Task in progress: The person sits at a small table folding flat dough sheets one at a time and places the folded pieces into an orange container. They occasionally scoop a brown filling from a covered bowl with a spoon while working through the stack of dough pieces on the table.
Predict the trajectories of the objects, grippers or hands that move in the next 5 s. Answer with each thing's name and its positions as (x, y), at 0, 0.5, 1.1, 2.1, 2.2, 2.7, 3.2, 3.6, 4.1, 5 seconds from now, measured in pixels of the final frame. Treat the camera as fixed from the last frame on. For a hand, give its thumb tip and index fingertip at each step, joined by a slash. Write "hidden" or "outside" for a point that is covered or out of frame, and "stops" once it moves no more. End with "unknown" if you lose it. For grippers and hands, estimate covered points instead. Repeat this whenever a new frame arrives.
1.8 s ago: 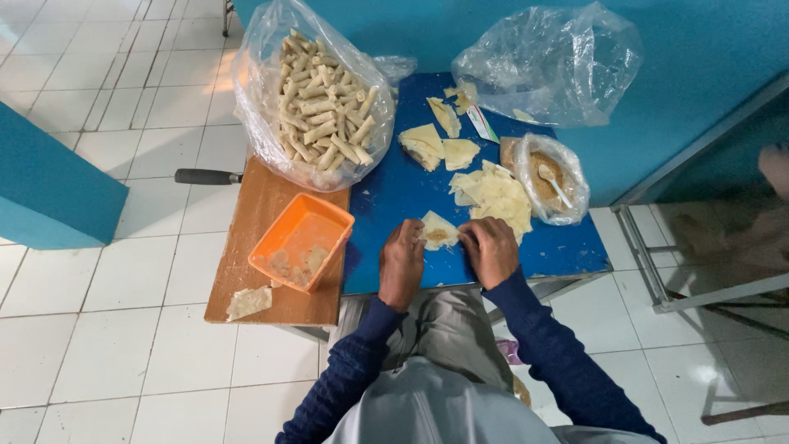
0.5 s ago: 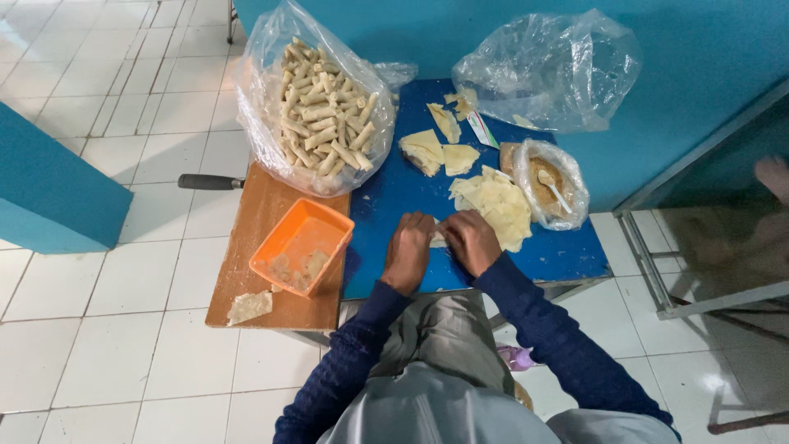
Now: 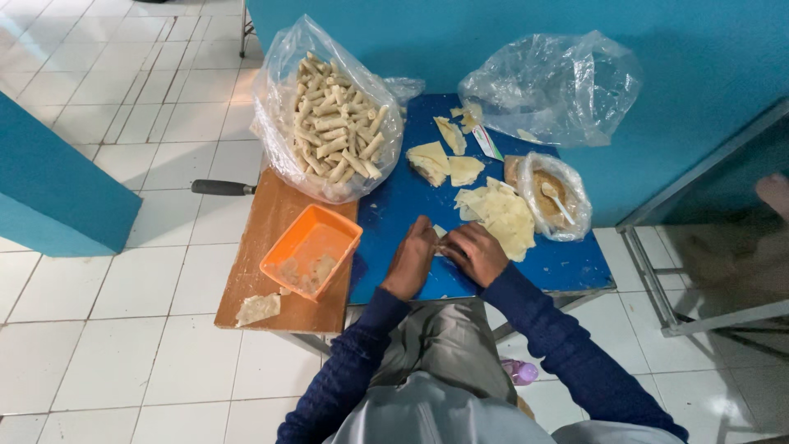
white plastic spoon: (555, 200) (555, 200) (555, 200) (555, 200) (555, 200) (554, 199) (554, 198) (560, 211) (556, 217) (452, 265)
filled dough wrapper: (439, 238) (439, 243) (438, 242) (442, 219) (446, 207) hidden hidden hidden hidden hidden
filled dough wrapper: hidden hidden hidden (446, 242) (446, 242) (448, 239) (445, 237) (472, 241) (440, 260) (435, 265)
left hand: (433, 242)/(432, 243) (433, 237)/(430, 240) (433, 247)/(431, 235) (427, 247)/(419, 240) (427, 246)/(421, 240) (441, 240)/(439, 231) (430, 228)/(433, 216) (460, 239)/(464, 219) (422, 258)/(422, 235) (413, 267)/(409, 236)
right hand: (444, 250)/(448, 240) (445, 245)/(444, 237) (458, 251)/(446, 237) (447, 221)/(442, 215) (446, 203)/(438, 198) (528, 146)/(511, 151) (566, 210)/(570, 199) (578, 218)/(573, 211) (568, 224)/(566, 217) (483, 273)/(476, 265)

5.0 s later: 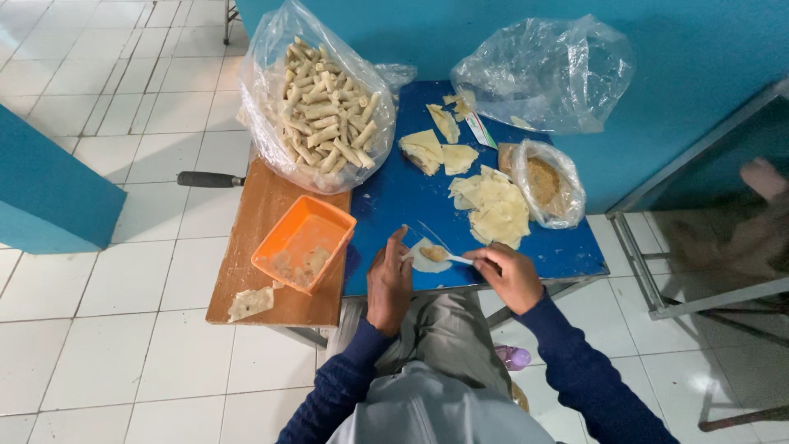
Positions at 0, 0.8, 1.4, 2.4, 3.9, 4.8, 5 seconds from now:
white plastic spoon: (446, 255) (552, 189) stops
filled dough wrapper: (429, 257) (431, 257) (430, 256) (429, 253) (427, 246) (427, 196) hidden
left hand: (406, 259)/(402, 228) (424, 268)/(422, 240) (421, 267)/(424, 250) (422, 252)/(423, 252) (422, 247)/(422, 240) (410, 233)/(406, 232) (407, 231)/(405, 228)
right hand: (477, 264)/(470, 255) (568, 204)/(566, 187) (454, 262)/(458, 260) (439, 250)/(437, 245) (441, 249)/(440, 243) (431, 201)/(429, 191) (411, 112)/(403, 99)

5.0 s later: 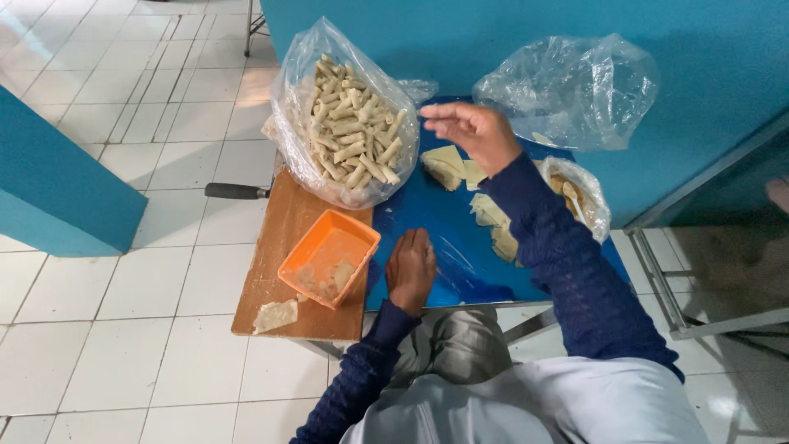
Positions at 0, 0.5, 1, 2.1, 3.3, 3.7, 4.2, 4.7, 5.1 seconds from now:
thin stack of dough sheets: (475, 175) (481, 171) (448, 211) (429, 241) (423, 245) (424, 242) (422, 239) (425, 244) (423, 248)
left hand: (429, 247)/(426, 243) (443, 255)/(446, 241) (443, 232)/(446, 223) (434, 244)/(432, 240) (427, 243)/(427, 242) (418, 243)/(425, 241) (407, 241)/(420, 236) (415, 241)/(427, 247) (401, 241)/(411, 239)
right hand: (437, 129)/(429, 117) (474, 165)/(477, 150) (459, 211)/(457, 202) (448, 244)/(446, 244) (445, 253)/(446, 238) (474, 203)/(471, 202) (451, 235)/(449, 230) (440, 239)/(437, 233) (472, 210)/(469, 206)

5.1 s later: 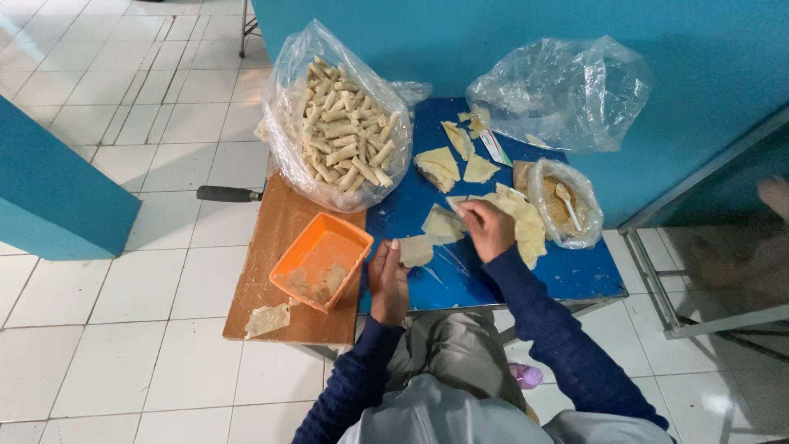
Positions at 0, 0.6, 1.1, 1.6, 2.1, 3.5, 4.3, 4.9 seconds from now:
thin stack of dough sheets: (415, 252) (416, 254) (439, 250) stops
thin stack of dough sheets: (480, 169) (480, 169) (480, 169) (480, 169) (474, 169) (426, 291) (447, 281) (444, 308)
left hand: (394, 244)/(404, 242) (417, 251)/(401, 242) (431, 252)/(419, 229) (430, 247)/(429, 230) (442, 265)/(443, 251) (423, 266)/(426, 271) (443, 273)/(452, 271) (433, 297)/(442, 266)
right hand: (465, 213)/(463, 209) (447, 248)/(443, 241) (451, 244)/(461, 241) (446, 240)/(460, 237) (482, 163)/(477, 162) (490, 256)/(485, 252) (507, 243)/(503, 227) (455, 278)/(456, 268)

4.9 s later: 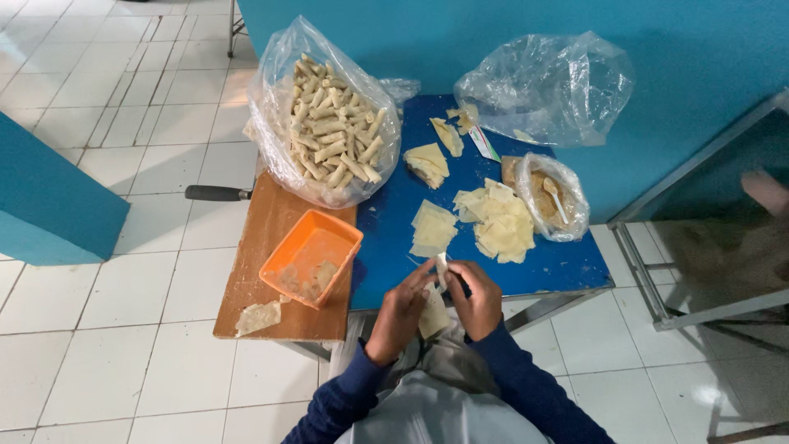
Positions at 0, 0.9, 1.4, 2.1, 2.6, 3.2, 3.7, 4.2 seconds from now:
thin stack of dough sheets: (435, 302) (405, 283) (415, 269) (434, 264) (435, 261) stops
left hand: (424, 291)/(432, 260) (396, 282)/(389, 253) (403, 269)/(388, 245) (423, 257)/(419, 233) (438, 291)/(442, 273) (446, 287)/(442, 266) stops
right hand: (445, 272)/(447, 262) (441, 258)/(431, 249) (441, 269)/(433, 266) (444, 254)/(451, 253) (417, 247)/(421, 244) (322, 315)/(324, 292) (319, 318)/(325, 301) (316, 313)/(310, 285)

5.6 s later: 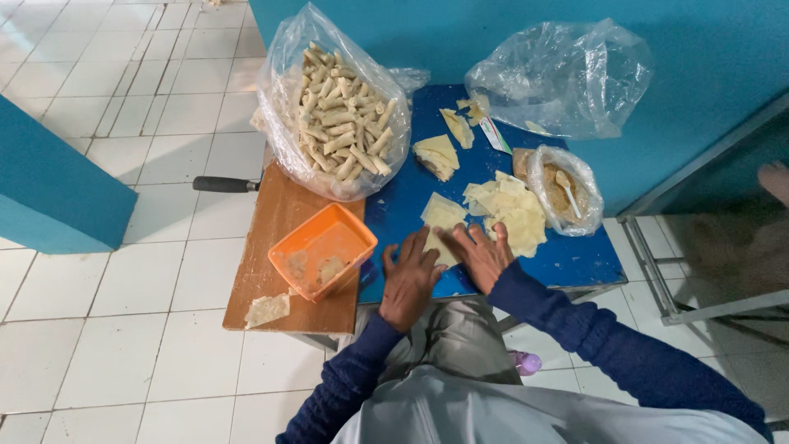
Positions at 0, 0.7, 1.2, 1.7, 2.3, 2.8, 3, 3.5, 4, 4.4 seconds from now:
left hand: (443, 268)/(436, 257) (448, 269)/(436, 251) (434, 270)/(435, 253) (438, 281)/(437, 254) (439, 245)/(434, 227) stops
right hand: (470, 251)/(439, 228) (478, 221)/(447, 209) (478, 234)/(443, 221) (468, 249)/(438, 228) (454, 223)/(433, 210) (478, 214)/(452, 197) (475, 221)/(443, 206) (467, 208)/(434, 193) (448, 198)/(440, 196) (463, 213)/(439, 203)

